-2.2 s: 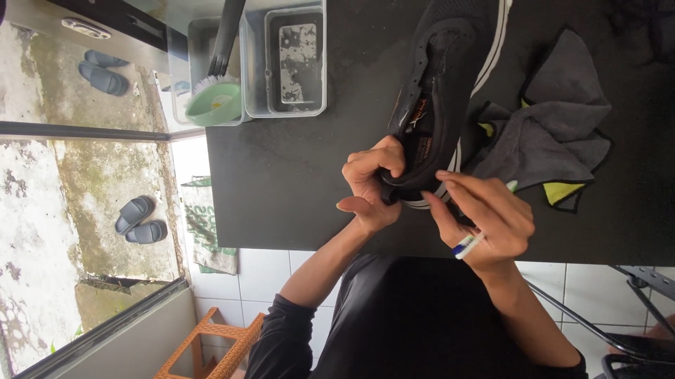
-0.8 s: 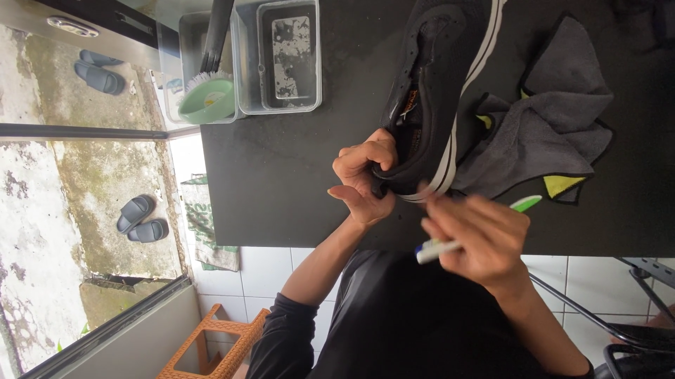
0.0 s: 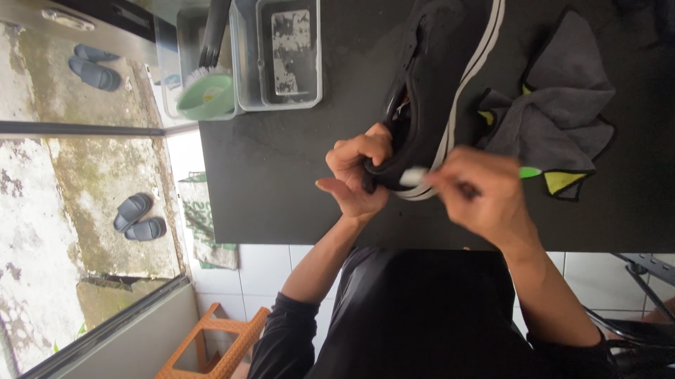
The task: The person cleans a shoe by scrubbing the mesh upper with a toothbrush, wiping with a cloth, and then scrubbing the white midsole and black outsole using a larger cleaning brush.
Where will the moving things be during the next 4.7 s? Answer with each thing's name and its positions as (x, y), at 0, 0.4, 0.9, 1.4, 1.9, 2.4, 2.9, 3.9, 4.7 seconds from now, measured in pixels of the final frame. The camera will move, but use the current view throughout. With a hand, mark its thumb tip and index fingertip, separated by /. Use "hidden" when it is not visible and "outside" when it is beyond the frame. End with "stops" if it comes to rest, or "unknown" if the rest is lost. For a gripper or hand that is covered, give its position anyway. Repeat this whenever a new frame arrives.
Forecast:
black sneaker with white sole: (438, 79) (438, 76) (441, 82) (442, 76) (434, 77) (446, 72) (415, 91) (384, 119) (355, 92)
green and white toothbrush: (471, 175) (471, 170) (485, 176) (478, 173) (581, 167) (449, 207) (610, 179) outside (226, 23)
gray and yellow cloth: (552, 111) (552, 111) (552, 111) (552, 111) (552, 111) (435, 173) (568, 120) (540, 148) (540, 148)
long black cleaning brush: (214, 32) (214, 32) (214, 32) (214, 32) (214, 32) (214, 32) (214, 32) (214, 32) outside
left hand: (306, 189)/(378, 173) (300, 187)/(373, 169) (302, 184)/(379, 167) (300, 181)/(373, 166) (307, 184)/(372, 171) (314, 192)/(369, 177) (249, 154)/(316, 159) (366, 202)/(366, 167) (350, 158)/(359, 138)
right hand: (424, 178)/(444, 196) (422, 170)/(443, 192) (426, 165)/(444, 187) (424, 161)/(441, 181) (493, 160)/(532, 141) (410, 215)/(404, 205) (520, 181)/(571, 140) (222, 29)/(226, 37) (189, 11)/(192, 44)

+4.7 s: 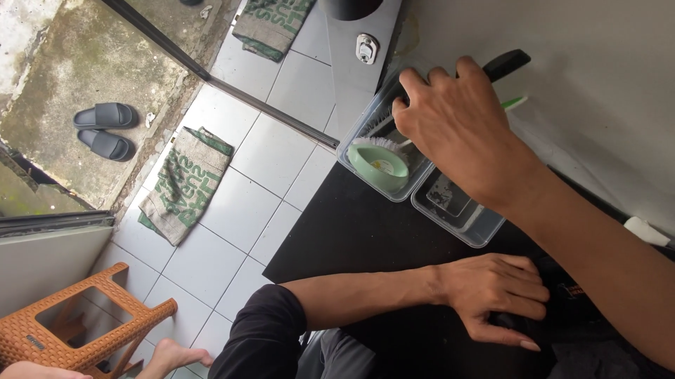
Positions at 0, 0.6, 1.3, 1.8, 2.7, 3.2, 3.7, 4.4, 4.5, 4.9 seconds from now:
black sneaker with white sole: (570, 295) (662, 266) (590, 291) (590, 334) (593, 330) (562, 308) (538, 301) (524, 303) (519, 312) (506, 295)
long black cleaning brush: (454, 89) (529, 164) (472, 211) (672, 293) (583, 350) (622, 318) (607, 323) (591, 318) (650, 310) (575, 320)
left hand: (535, 348)/(533, 321) (544, 342)/(537, 320) (487, 312)/(515, 314) (547, 325)/(527, 307) outside/(531, 300) (513, 329)/(519, 285) (489, 318)/(498, 288) (476, 322)/(487, 300) (468, 321)/(477, 296) (463, 316)/(475, 282)
right hand: (451, 105)/(436, 132) (554, 207)/(536, 166) (483, 236)/(490, 243) outside/(647, 350) (569, 349)/(611, 349) (610, 325)/(658, 324) (608, 325)/(645, 321) (590, 330)/(621, 314) (603, 321)/(639, 311) (575, 326)/(598, 315)

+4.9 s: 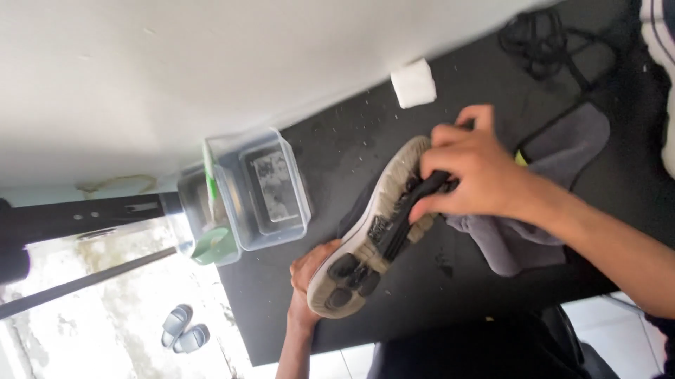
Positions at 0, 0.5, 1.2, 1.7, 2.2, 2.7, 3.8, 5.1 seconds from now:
black sneaker with white sole: (374, 226) (369, 220) (368, 230) (371, 220) (363, 211) (364, 220) (365, 221) (386, 213)
long black cleaning brush: (424, 195) (428, 190) (450, 163) (460, 161) (443, 160) (442, 181) (421, 196) (410, 248)
left hand: (354, 277)/(341, 245) (348, 271)/(329, 232) (330, 299)/(325, 237) (349, 274)/(328, 229) (348, 275)/(330, 231) (350, 274)/(335, 230) (348, 267)/(332, 228) (353, 269)/(349, 240)
right hand: (424, 201)/(440, 169) (433, 198)/(453, 163) (433, 181)/(466, 149) (450, 186)/(475, 151) (434, 195)/(465, 153) (431, 200)/(466, 155) (416, 212)/(457, 174) (400, 270)/(450, 221)

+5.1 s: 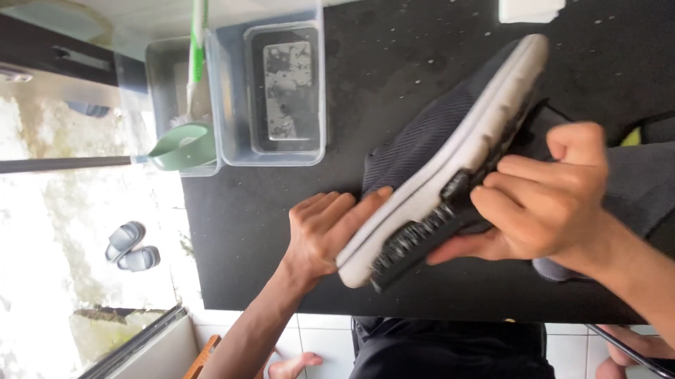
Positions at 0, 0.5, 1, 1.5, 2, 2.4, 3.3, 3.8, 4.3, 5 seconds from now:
black sneaker with white sole: (448, 163) (422, 144) (442, 146) (448, 144) (442, 155) (439, 161) (424, 149) (413, 158) stops
long black cleaning brush: (464, 219) (520, 164) (529, 143) (538, 154) (535, 153) (476, 207) (481, 195) (525, 136) (497, 137) (449, 200)
left hand: (379, 229)/(381, 188) (340, 193)/(377, 170) (363, 198)/(392, 188) (374, 203)/(408, 202) (387, 217)/(407, 211) (393, 219)/(406, 212) (382, 215)/(401, 208) (375, 217)/(392, 208) (372, 236)/(365, 188) (378, 234)/(371, 186)
right hand: (444, 244)/(534, 197) (497, 183)/(528, 174) (475, 216)/(540, 171) (482, 219)/(545, 189) (473, 227)/(554, 197) (458, 232)/(541, 207) (462, 224)/(539, 200) (489, 180)/(561, 166) (474, 172)/(537, 156) (441, 207)/(517, 181)

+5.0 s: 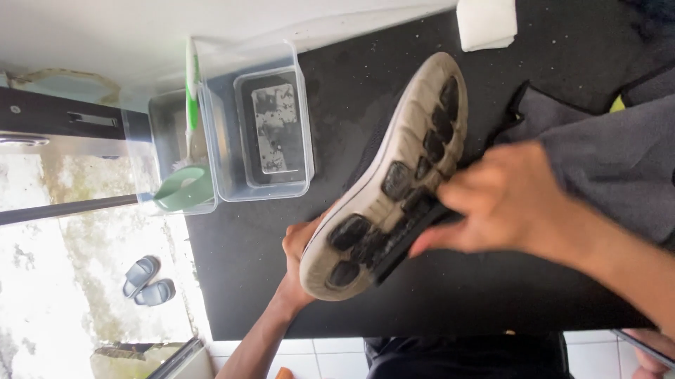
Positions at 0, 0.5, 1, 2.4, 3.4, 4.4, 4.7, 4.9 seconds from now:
black sneaker with white sole: (390, 179) (394, 181) (387, 166) (379, 179) (382, 201) (367, 248) (410, 192) (405, 178)
gray and yellow cloth: (601, 163) (601, 163) (601, 163) (601, 163) (472, 140) (433, 158) (498, 89) (463, 126)
long black cleaning brush: (435, 216) (440, 221) (437, 183) (615, 118) (483, 188) (436, 304) (503, 103) (424, 204)
left hand: (369, 254)/(356, 210) (373, 253)/(360, 210) (366, 250)/(354, 208) (357, 240)/(342, 199) (383, 262)/(334, 215) (392, 277)/(364, 234) (396, 271)/(368, 231) (396, 272)/(372, 235)
right hand: (427, 223)/(498, 192) (429, 232)/(500, 198) (423, 222)/(488, 184) (564, 158)/(617, 85) (453, 166)/(442, 141) (453, 272)/(416, 225) (504, 101)/(521, 99) (455, 179)/(462, 168)

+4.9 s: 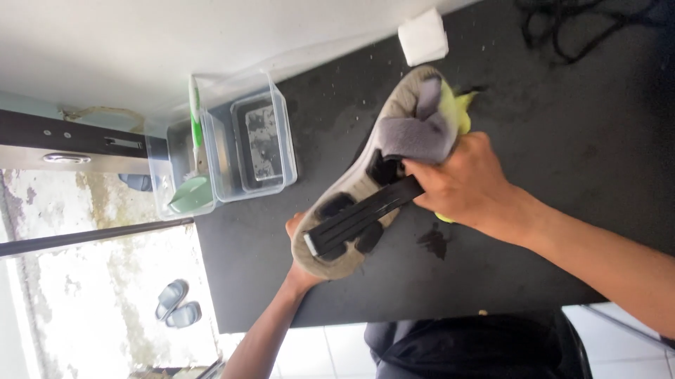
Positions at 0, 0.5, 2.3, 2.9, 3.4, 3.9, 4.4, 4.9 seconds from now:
black sneaker with white sole: (369, 177) (372, 175) (391, 196) (385, 194) (402, 185) (415, 182) (407, 188) (411, 189)
green and white toothbrush: (196, 126) (196, 126) (196, 126) (196, 126) (196, 126) (208, 140) (214, 141) (195, 130)
gray and yellow cloth: (432, 135) (503, 211) (580, 189) stops
long black cleaning brush: (390, 200) (456, 271) (511, 141) (343, 136) (177, 118) (195, 123) (202, 126) (190, 96)
left hand: (365, 260)/(344, 227) (363, 246)/(346, 222) (365, 258)/(359, 195) (367, 242)/(359, 166) (387, 224)/(380, 176) (399, 221)/(392, 174) (390, 220)/(384, 174) (395, 220)/(388, 172)
right hand: (416, 177)/(419, 166) (489, 254)/(480, 250) (540, 151)/(523, 114) (337, 127)/(353, 134) (180, 128)/(194, 121) (190, 139)/(201, 139) (201, 147)/(199, 139) (195, 100)/(209, 117)

